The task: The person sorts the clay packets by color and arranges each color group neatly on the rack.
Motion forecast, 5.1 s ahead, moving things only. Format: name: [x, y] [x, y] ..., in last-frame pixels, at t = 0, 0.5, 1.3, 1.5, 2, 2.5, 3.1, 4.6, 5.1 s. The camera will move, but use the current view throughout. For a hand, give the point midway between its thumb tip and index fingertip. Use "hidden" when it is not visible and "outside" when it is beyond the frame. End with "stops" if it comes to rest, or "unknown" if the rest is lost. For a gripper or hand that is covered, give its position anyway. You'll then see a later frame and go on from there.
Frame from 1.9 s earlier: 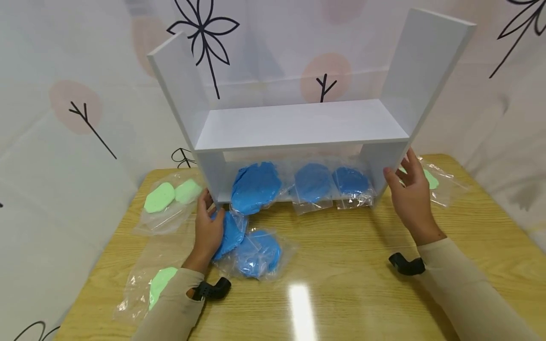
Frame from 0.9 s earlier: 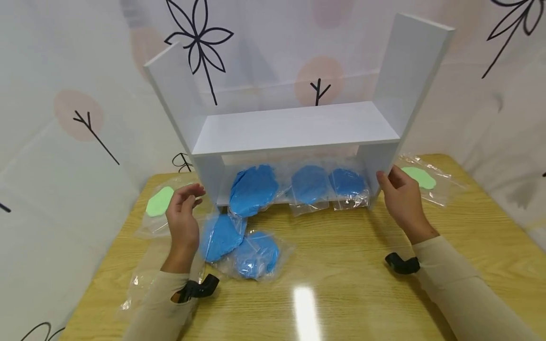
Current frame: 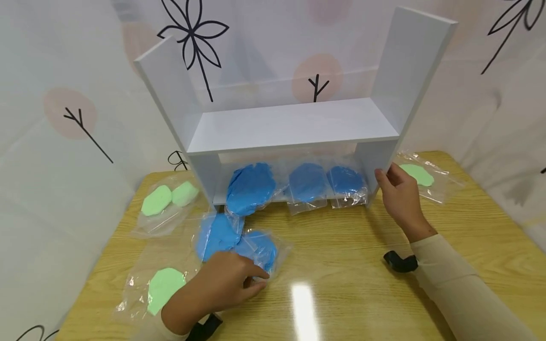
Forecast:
blue clay packet: [255, 252] [254, 252] [255, 252] [256, 253] [271, 264] [272, 265] [273, 265] [288, 280] [296, 283]
left hand: [275, 284] [270, 276] [264, 270] [267, 277] [289, 290] [286, 278] [285, 282] [295, 298] [303, 289]

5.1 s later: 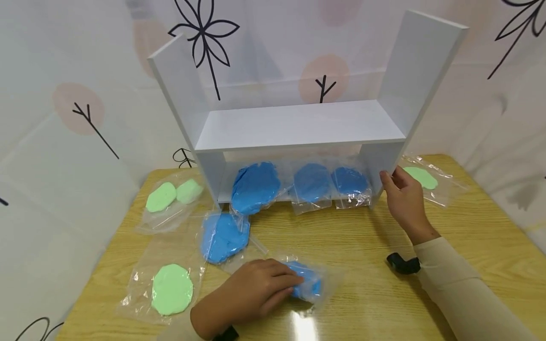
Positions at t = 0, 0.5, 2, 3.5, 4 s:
blue clay packet: [300, 281] [295, 274] [285, 177] stops
blue clay packet: [225, 237] [225, 237] [225, 237] [238, 243] [255, 258]
left hand: [308, 288] [293, 260] [263, 189] [250, 255] [264, 266]

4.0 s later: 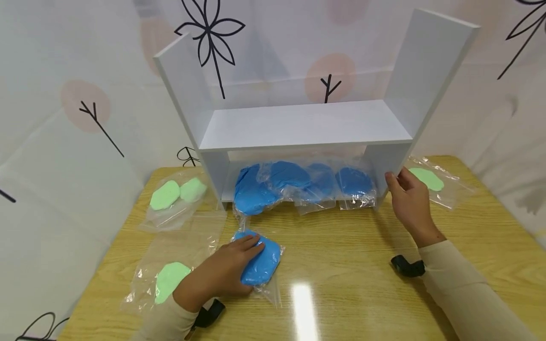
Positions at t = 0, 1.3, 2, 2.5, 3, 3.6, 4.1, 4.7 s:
blue clay packet: [258, 258] [252, 186] [246, 176] [248, 184] stops
green clay packet: [173, 282] [173, 282] [173, 282] [173, 282] [173, 282] [176, 286] [179, 289] [188, 293]
left hand: [267, 266] [239, 183] [235, 191] [223, 204] [196, 223] [189, 276] [192, 279] [202, 291]

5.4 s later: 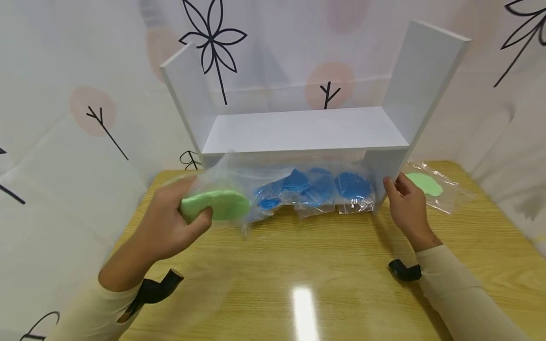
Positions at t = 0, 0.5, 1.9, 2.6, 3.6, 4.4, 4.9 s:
green clay packet: [215, 205] [243, 147] [244, 131] stops
green clay packet: [168, 198] [168, 198] [168, 198] [168, 198] [171, 196] [172, 207] [163, 211]
left hand: [219, 204] [241, 144] [257, 137] [178, 168] [183, 194] [180, 214] [166, 221]

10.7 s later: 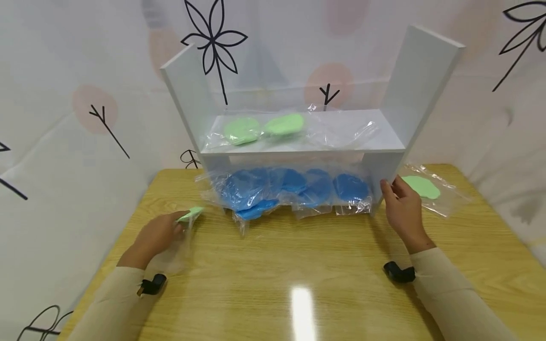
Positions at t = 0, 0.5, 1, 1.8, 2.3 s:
green clay packet: [190, 215] [180, 213] [220, 181] [335, 96] [350, 88]
left hand: [193, 220] [185, 219] [220, 187] [329, 98] [346, 90]

